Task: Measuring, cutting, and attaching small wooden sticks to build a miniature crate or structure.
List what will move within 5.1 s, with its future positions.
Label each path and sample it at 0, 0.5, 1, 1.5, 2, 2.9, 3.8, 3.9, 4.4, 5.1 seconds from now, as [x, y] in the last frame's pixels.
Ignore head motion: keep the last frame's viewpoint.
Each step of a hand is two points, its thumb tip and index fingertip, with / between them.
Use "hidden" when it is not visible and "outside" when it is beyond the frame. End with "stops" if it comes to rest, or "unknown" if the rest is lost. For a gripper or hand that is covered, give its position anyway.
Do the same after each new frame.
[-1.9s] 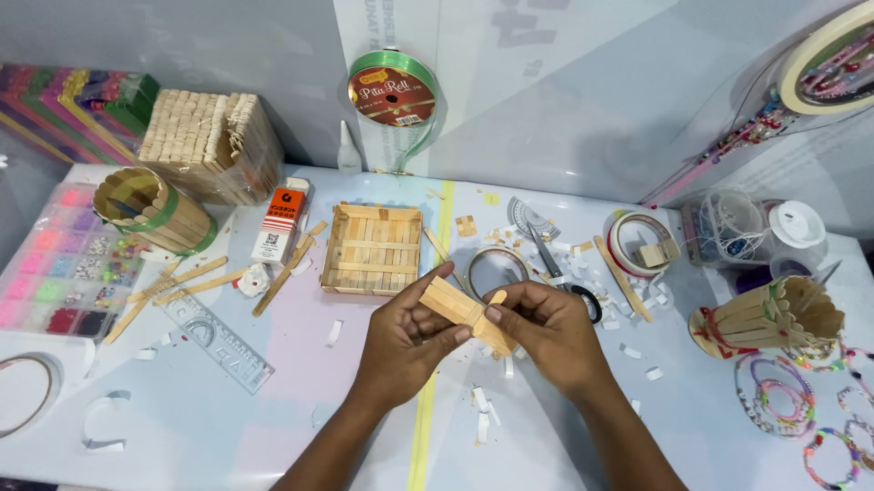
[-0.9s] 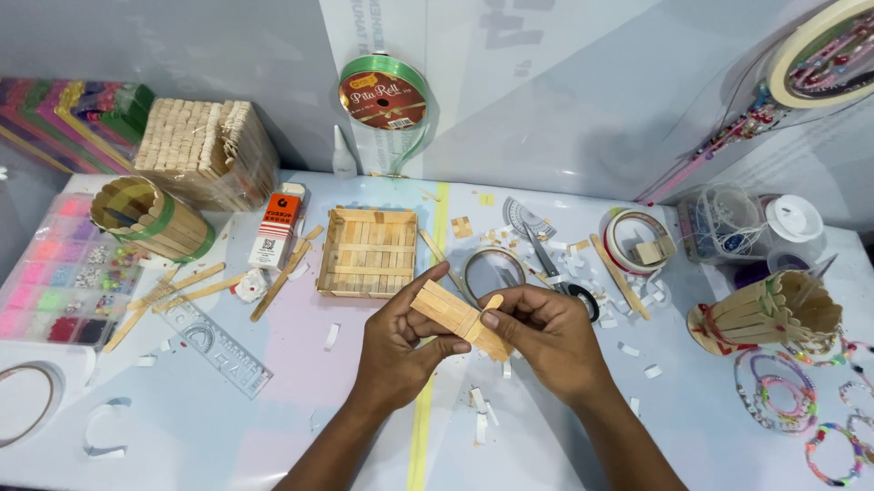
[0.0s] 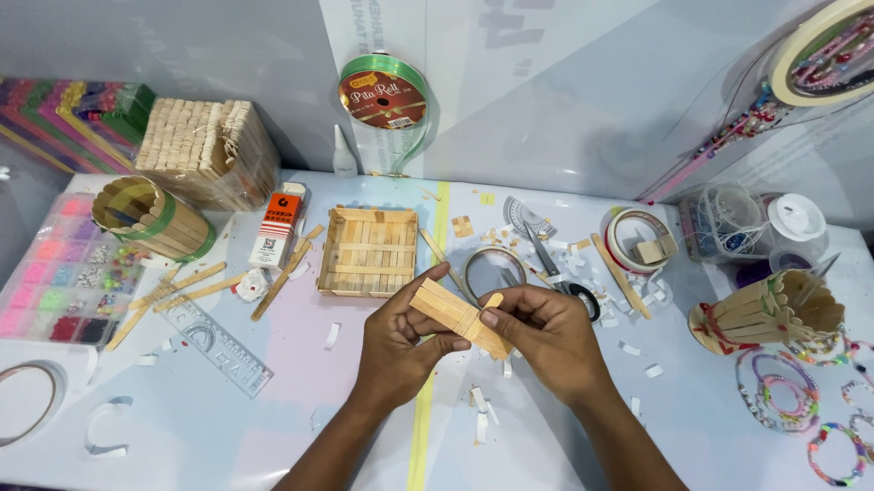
flat wooden stick panel: [462, 318] [462, 318] [462, 318] [462, 318] [461, 317] [457, 310] [480, 349] [481, 346] [484, 325] [460, 318]
short wooden stick piece: [490, 307] [491, 306] [490, 307] [489, 305] [489, 305] [487, 303] [501, 308] [503, 308] [511, 311] [487, 310]
left hand: [472, 343]/[446, 267] [470, 343]/[446, 268] [472, 345]/[448, 268] [472, 343]/[446, 267] [472, 343]/[446, 267] [473, 332]/[446, 265] [469, 351]/[494, 339] [475, 349]/[500, 341] [437, 330]/[481, 320] [462, 308]/[462, 317]
right hand: [484, 315]/[482, 315] [485, 315]/[482, 311] [485, 315]/[482, 315] [484, 315]/[481, 315] [486, 314]/[479, 310] [480, 312]/[483, 315] [485, 318]/[497, 344] [487, 320]/[489, 337] [494, 310]/[495, 315] [473, 310]/[476, 317]

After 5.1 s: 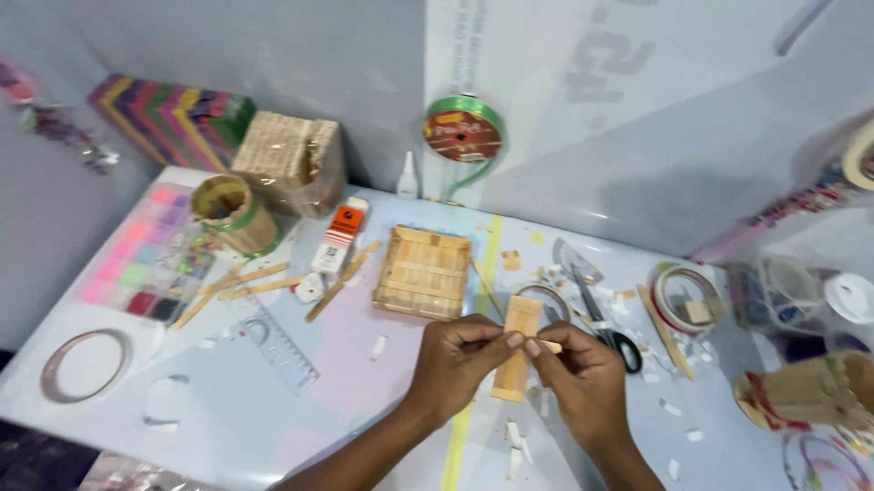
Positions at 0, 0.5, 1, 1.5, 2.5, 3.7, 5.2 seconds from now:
flat wooden stick panel: [516, 349] [477, 347] [483, 289] [467, 328] [496, 333] [490, 336] [479, 324]
short wooden stick piece: [544, 345] hidden hidden hidden [516, 330] [510, 331] [498, 314]
blue pencil: hidden hidden [226, 182] [447, 116] [590, 278] [595, 279] [592, 269]
left hand: [521, 340]/[519, 348] [491, 321]/[491, 321] [473, 322]/[438, 337] [479, 311]/[464, 333] [500, 320]/[489, 340] [497, 321]/[487, 342] [481, 307]/[460, 339]
right hand: [528, 343]/[530, 350] [450, 279]/[455, 268] [230, 191]/[229, 196] [455, 210]/[471, 191] [541, 309]/[536, 316] [543, 308]/[536, 305] [555, 299]/[573, 319]

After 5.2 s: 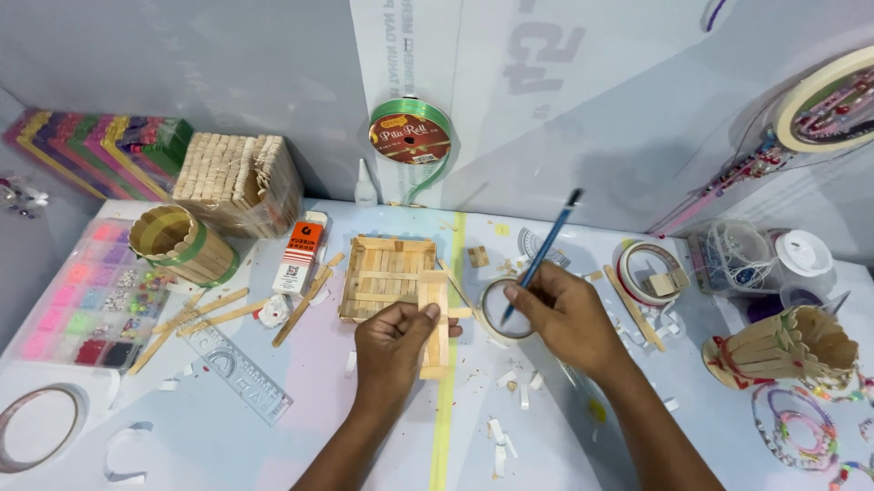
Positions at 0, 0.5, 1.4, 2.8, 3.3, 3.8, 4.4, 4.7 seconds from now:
flat wooden stick panel: [434, 326] [435, 319] [473, 345] [438, 381] stops
short wooden stick piece: [455, 312] [456, 306] [507, 289] [440, 304] [441, 307] [439, 307] [448, 314] [455, 322]
blue pencil: [542, 254] [515, 302] stops
black-handled scissors: [587, 310] [587, 310] [587, 310] [570, 308] [587, 297] [525, 341] [463, 370] [462, 368]
left hand: [437, 307]/[420, 343] [433, 304]/[429, 334] [466, 349]/[462, 360] [424, 311]/[431, 316] [426, 314]/[431, 316] [423, 313]/[430, 313] [435, 320]/[440, 322] [443, 326]/[448, 327]
right hand: [511, 289]/[530, 306] [509, 324]/[548, 345] [529, 288]/[523, 302] [578, 339]/[582, 315] [591, 311]/[587, 300] [517, 374]/[504, 347] [460, 402]/[448, 369] [460, 397]/[446, 373]

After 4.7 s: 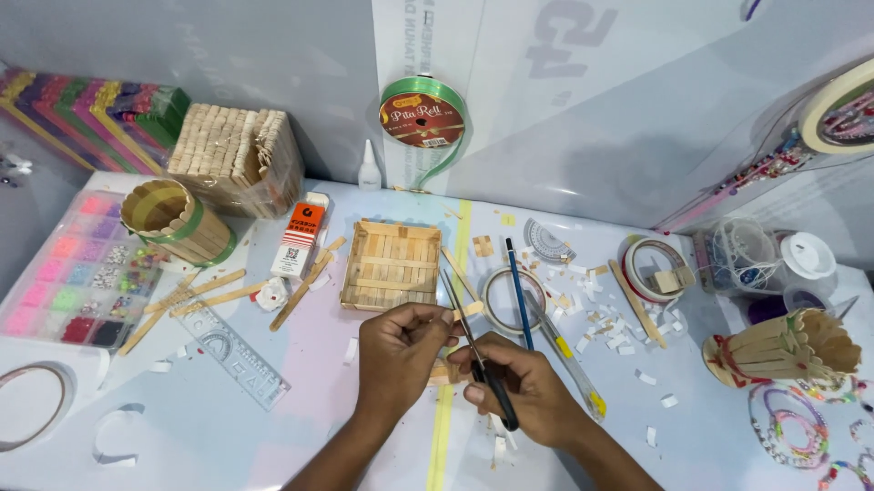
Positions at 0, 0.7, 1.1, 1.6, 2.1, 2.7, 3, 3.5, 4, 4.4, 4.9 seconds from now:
short wooden stick piece: [463, 312] [463, 315] [462, 314] [462, 314] [461, 314] [451, 317] [445, 298] [428, 289] [391, 272] [372, 260] [380, 262]
black-handled scissors: [479, 361] [476, 360] [476, 358] [474, 358] [471, 358] [466, 359] [507, 353] [581, 306] [541, 291] stops
small wooden stick offcut: hidden hidden hidden hidden hidden [403, 193] [403, 193] [403, 193] [403, 193] [413, 202] [425, 212]
left hand: [450, 316]/[455, 317] [452, 317]/[456, 322] [451, 316]/[457, 321] [450, 315]/[456, 320] [450, 317]/[456, 320] [447, 320]/[453, 324] [440, 303]/[445, 296] [425, 296]/[429, 284] [388, 281]/[391, 267] [371, 272]/[378, 265] [379, 275]/[382, 265]
right hand: [465, 389]/[451, 364] [465, 387]/[451, 363] [463, 387]/[450, 362] [462, 386]/[452, 368] [462, 390]/[454, 369] [459, 394]/[449, 364] [488, 370]/[505, 338] [568, 327]/[589, 319] [502, 249]/[500, 255] [414, 196]/[399, 195] [433, 204]/[424, 209]

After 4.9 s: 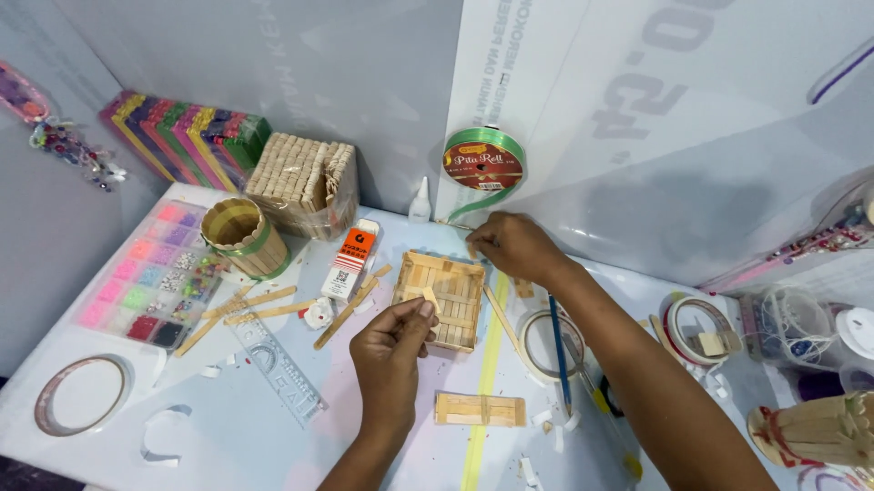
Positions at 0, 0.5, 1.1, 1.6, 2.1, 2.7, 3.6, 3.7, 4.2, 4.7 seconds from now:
short wooden stick piece: [429, 296] [433, 297] [446, 304] [455, 305] [448, 305] [500, 338] [533, 349] [546, 353] [568, 376] [569, 374]
small wooden stick offcut: [472, 251] [477, 254] [460, 312] [465, 313] [507, 356] stops
long wooden craft stick: [272, 312] [272, 312] [272, 312] [272, 312] [272, 312] [272, 312] [272, 312] [272, 312] [340, 302] [342, 289]
left hand: [428, 309]/[430, 299] [432, 307]/[434, 300] [446, 316]/[446, 306] [453, 318]/[452, 307] [443, 315]/[445, 306] [499, 347]/[495, 348] [391, 303]/[393, 294] [357, 305]/[359, 300] [331, 323]/[328, 336] [334, 316]/[329, 296]
right hand: [478, 242]/[468, 246] [478, 260]/[476, 249] [463, 310]/[458, 300] [466, 309]/[462, 302] [514, 330]/[497, 325] [507, 339]/[501, 331] [542, 344]/[536, 333] [557, 350]/[552, 340] [576, 372]/[571, 364] [578, 367]/[573, 360]

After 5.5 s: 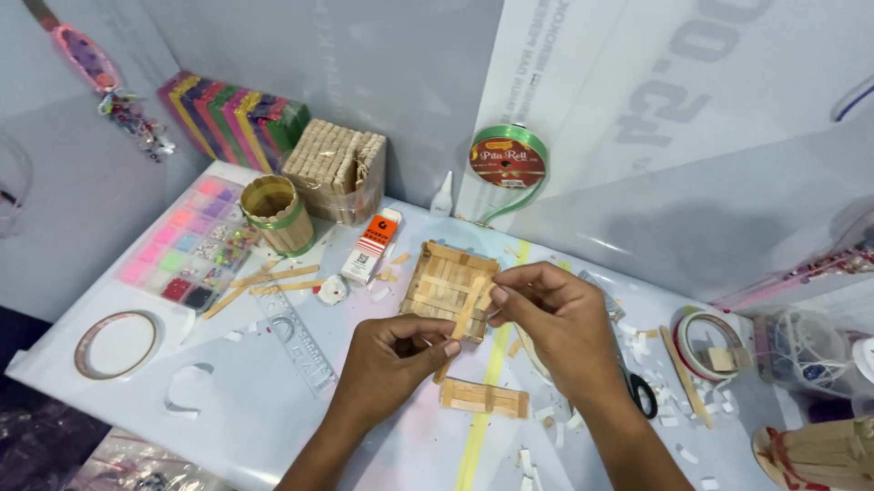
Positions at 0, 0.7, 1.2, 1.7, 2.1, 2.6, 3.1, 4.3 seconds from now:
short wooden stick piece: [486, 296] [485, 298] [504, 302] [510, 302] [503, 300] [494, 304] [492, 313] [501, 335]
long wooden craft stick: [460, 330] [472, 334] [487, 331] [494, 333] [488, 334] [477, 342] [470, 350] [484, 352]
left hand: [457, 348]/[455, 330] [470, 355]/[469, 332] [481, 354]/[484, 335] [490, 368]/[488, 330] [484, 364]/[484, 329] [484, 333]/[483, 320] [482, 329]/[485, 326] [491, 347]/[495, 339]
right hand: [494, 292]/[493, 286] [487, 293]/[488, 281] [511, 298]/[511, 287] [514, 298]/[516, 288] [510, 298]/[507, 285] [495, 303]/[497, 291] [495, 317]/[489, 298] [505, 333]/[498, 330]

